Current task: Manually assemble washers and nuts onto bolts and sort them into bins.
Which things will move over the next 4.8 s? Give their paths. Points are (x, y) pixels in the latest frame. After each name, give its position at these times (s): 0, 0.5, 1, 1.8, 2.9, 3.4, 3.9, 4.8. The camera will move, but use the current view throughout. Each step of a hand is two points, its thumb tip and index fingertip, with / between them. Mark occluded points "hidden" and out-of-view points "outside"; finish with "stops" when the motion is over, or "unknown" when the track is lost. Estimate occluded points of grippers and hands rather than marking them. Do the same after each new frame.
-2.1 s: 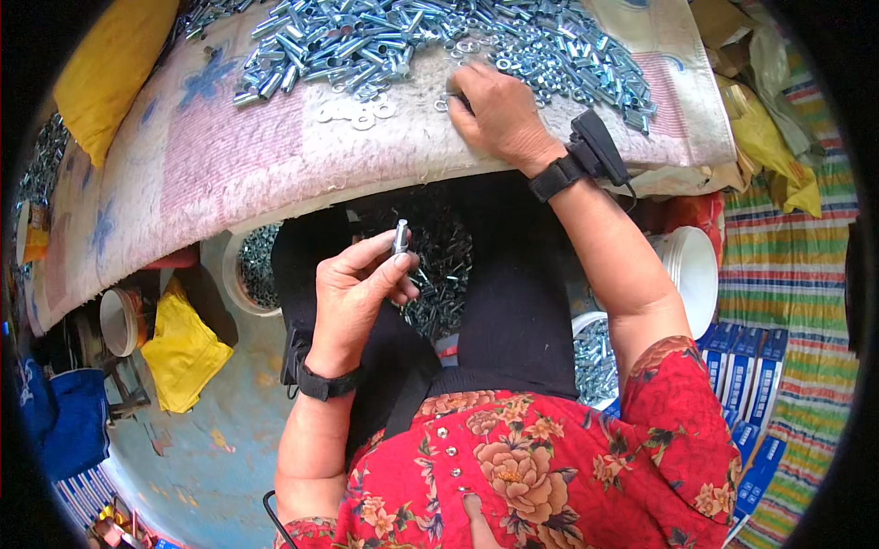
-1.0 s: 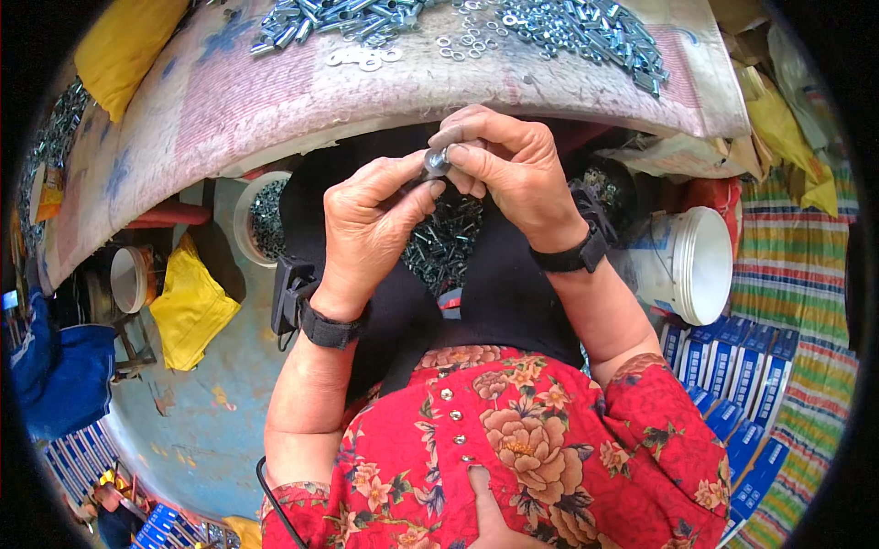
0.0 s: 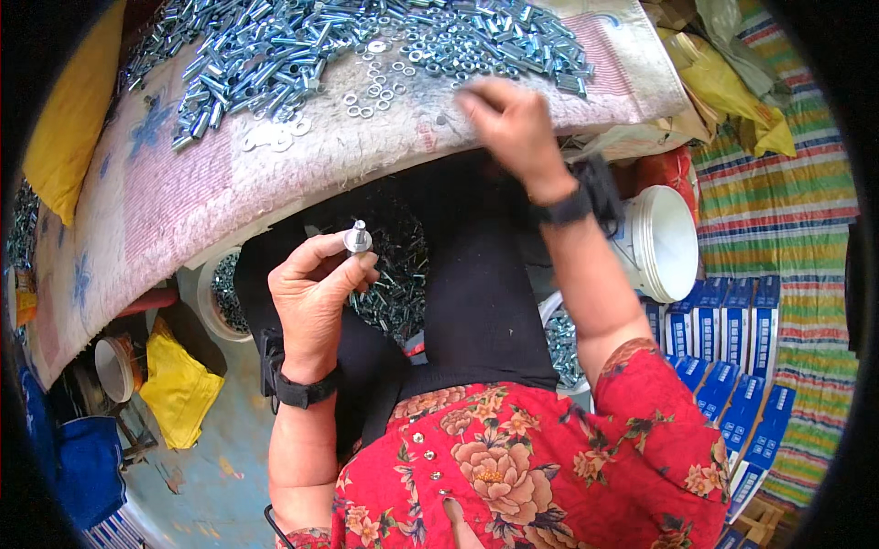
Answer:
silver bolt with sleeve: (358, 236) (369, 237) (379, 242) (316, 306) (379, 326) (398, 298) hidden hidden
flat silver washer: (358, 242) (369, 243) (383, 240) hidden (379, 326) (400, 295) hidden hidden
silver hex nut: hidden hidden (391, 226) (307, 319) (384, 315) (407, 288) hidden hidden
left hand: (367, 260)/(361, 241) (375, 262)/(370, 244) (385, 264)/(382, 245) (319, 325)/(310, 308) (389, 348)/(382, 338) (401, 312)/(401, 309) (248, 175)/(242, 166) (135, 213)/(154, 192)
right hand: (450, 112)/(452, 107) (457, 80)/(457, 75) (407, 240)/(392, 218) (439, 335)/(242, 219) (395, 304)/(402, 278) (418, 271)/(394, 209) (420, 227)/(438, 234) (243, 77)/(257, 69)

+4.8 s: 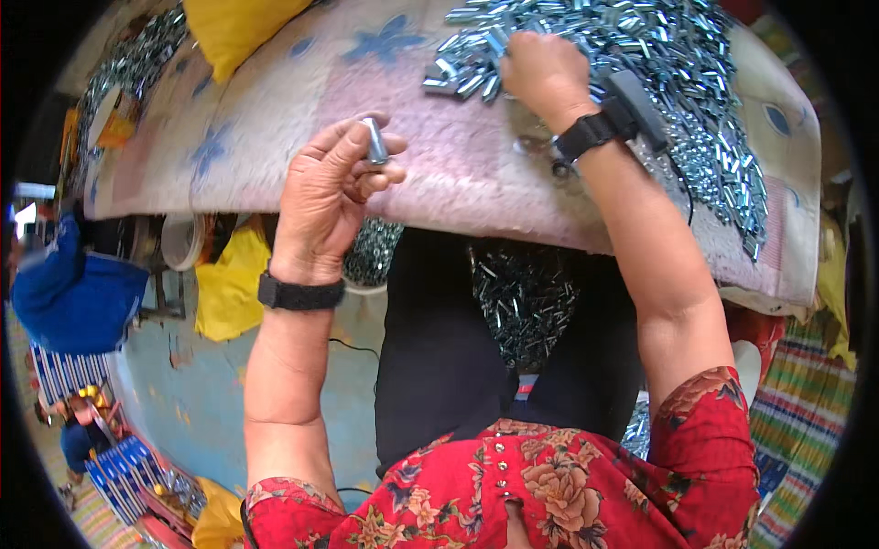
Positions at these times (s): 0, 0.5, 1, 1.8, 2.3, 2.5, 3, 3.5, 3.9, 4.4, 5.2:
silver metal sleeve: (375, 141) (400, 226) (492, 274) (550, 301) (556, 322) (555, 328) (514, 323) (519, 326) (525, 326) (541, 321) hidden
silver threaded bolt: hidden hidden (577, 284) (597, 320) (555, 318) (555, 318) (515, 310) (520, 314) (527, 314) (543, 308) (606, 296)
left hand: (354, 130)/(381, 120) (389, 239)/(403, 195) (497, 299)/(493, 259) (547, 298)/(571, 295) (546, 310)/(557, 309) (547, 319)/(562, 317) (507, 307)/(528, 303) (514, 311)/(530, 310) (522, 311)/(536, 309) (540, 309)/(554, 305) (599, 317)/(609, 292)
right hand: (509, 59)/(521, 60) (517, 55)/(537, 48) (605, 302)/(597, 289) (613, 341)/(615, 328) (546, 359)/(577, 334) (541, 347)/(589, 306) (566, 165)/(573, 148) (641, 141)/(640, 120) (611, 168)/(612, 162) (617, 159)/(611, 151) (633, 300)/(621, 295)

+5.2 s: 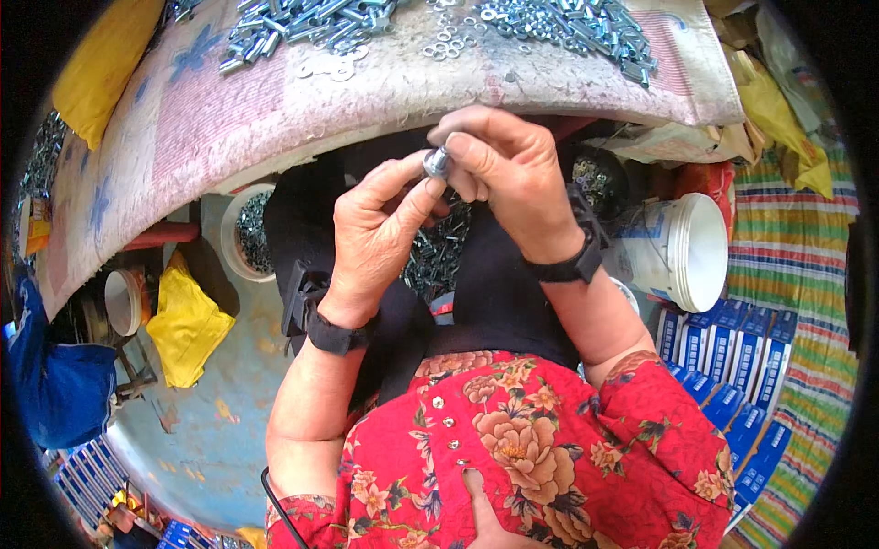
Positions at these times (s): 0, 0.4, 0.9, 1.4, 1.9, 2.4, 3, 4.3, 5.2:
silver threaded bolt: (435, 163) (409, 165) (405, 178) (412, 184) (441, 176) (434, 194) (383, 159) hidden hidden
flat silver washer: (437, 162) (410, 171) (405, 184) (412, 190) (438, 181) (434, 194) (383, 163) hidden hidden
silver hex nut: hidden hidden hidden hidden (454, 165) (437, 189) (382, 148) hidden hidden
left hand: (436, 186)/(440, 159) (408, 190)/(418, 172) (404, 200)/(416, 186) (410, 207)/(419, 191) (431, 200)/(442, 183) (432, 206)/(436, 187) (379, 185)/(389, 166) (420, 236)/(406, 189) (159, 498)/(27, 311)
right hand: (452, 147)/(437, 150) (523, 53)/(519, 40) (544, 55)/(520, 37) (523, 64)/(521, 53) (461, 177)/(444, 157) (434, 181)/(464, 172) (445, 191)/(415, 156) (500, 90)/(503, 90) (738, 233)/(732, 68)

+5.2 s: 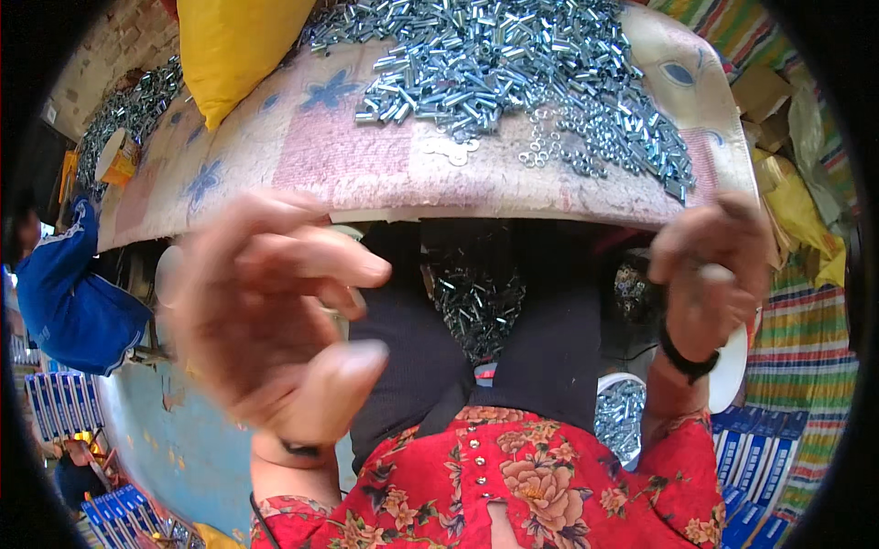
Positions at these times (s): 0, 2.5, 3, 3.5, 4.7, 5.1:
silver threaded bolt: hidden hidden hidden hidden (357, 203) (354, 226)
right hand: (714, 295)/(722, 191) (817, 377)/(831, 344) unknown

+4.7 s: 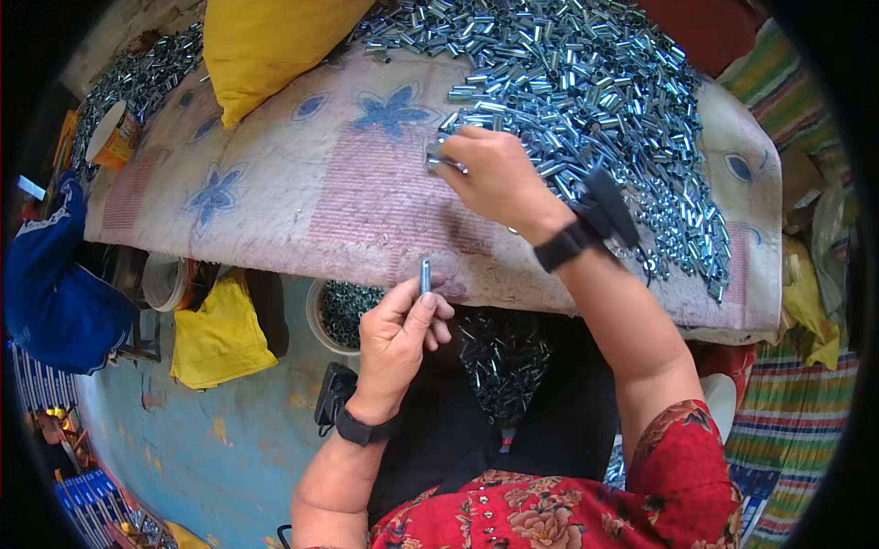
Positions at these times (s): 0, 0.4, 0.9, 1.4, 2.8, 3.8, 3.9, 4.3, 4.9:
silver threaded bolt: (426, 277) (421, 305) (518, 366) (525, 354) (554, 320) (582, 364) (580, 363) (585, 355) (576, 376)
silver metal sleeve: hidden hidden (538, 363) (522, 358) (551, 327) hidden hidden hidden hidden
silver hex nut: hidden hidden hidden hidden hidden hidden hidden (600, 350) (594, 376)
left hand: (433, 297)/(441, 278) (427, 324)/(435, 303) (512, 377)/(521, 355) (519, 375)/(526, 349) (549, 337)/(558, 321) (575, 382)/(581, 367) (574, 381)/(581, 366) (573, 372)/(581, 361) (567, 388)/(576, 371)
right hand: (443, 170)/(445, 166) (445, 159)/(444, 152) (540, 366)/(539, 347) (547, 283)/(556, 278) (592, 237)/(598, 237) (637, 259)/(639, 249) (637, 257)/(638, 250) (603, 358)/(608, 348) (590, 387)/(603, 377)

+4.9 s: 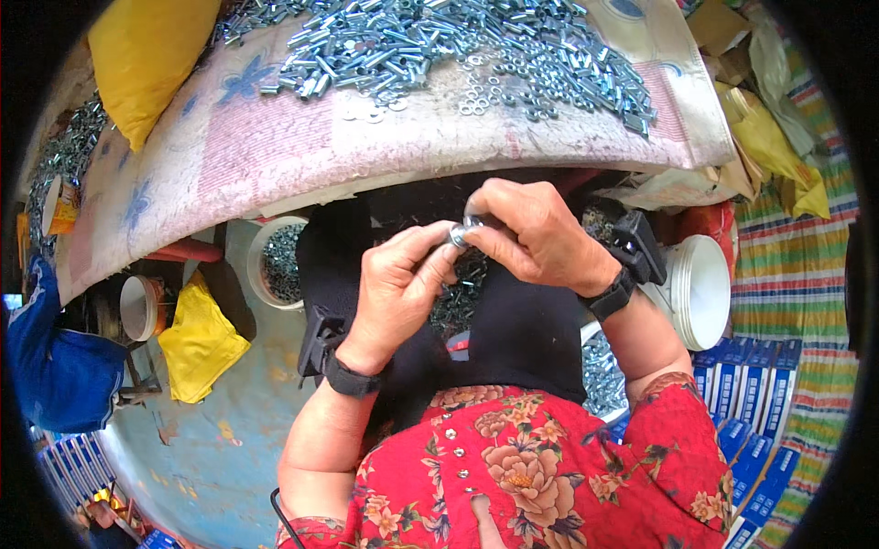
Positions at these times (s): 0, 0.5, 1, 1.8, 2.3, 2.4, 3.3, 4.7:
silver threaded bolt: (460, 236) (416, 205) (445, 251) hidden hidden hidden hidden hidden
flat silver washer: (459, 237) (416, 208) (444, 252) hidden hidden hidden hidden hidden
silver hex nut: (470, 225) (417, 197) (452, 244) hidden hidden hidden hidden hidden
silver threaded bolt: hidden hidden hidden hidden (337, 205) (348, 206) (435, 224) (396, 234)
silver metal sleeve: hidden hidden hidden hidden (403, 58) (406, 73) (451, 213) (401, 245)
left hand: (454, 252)/(460, 232) (428, 233)/(436, 217) (441, 268)/(449, 262) (358, 91)/(357, 93) (329, 224)/(333, 218) (339, 228)/(342, 221) (422, 234)/(424, 221) (400, 249)/(405, 226)
right hand: (468, 238)/(483, 224) (414, 372)/(376, 284) (446, 254)/(460, 238) (462, 164)/(467, 158) (406, 56)/(407, 51) (418, 76)/(411, 64) (465, 205)/(456, 211) (407, 108)/(412, 102)

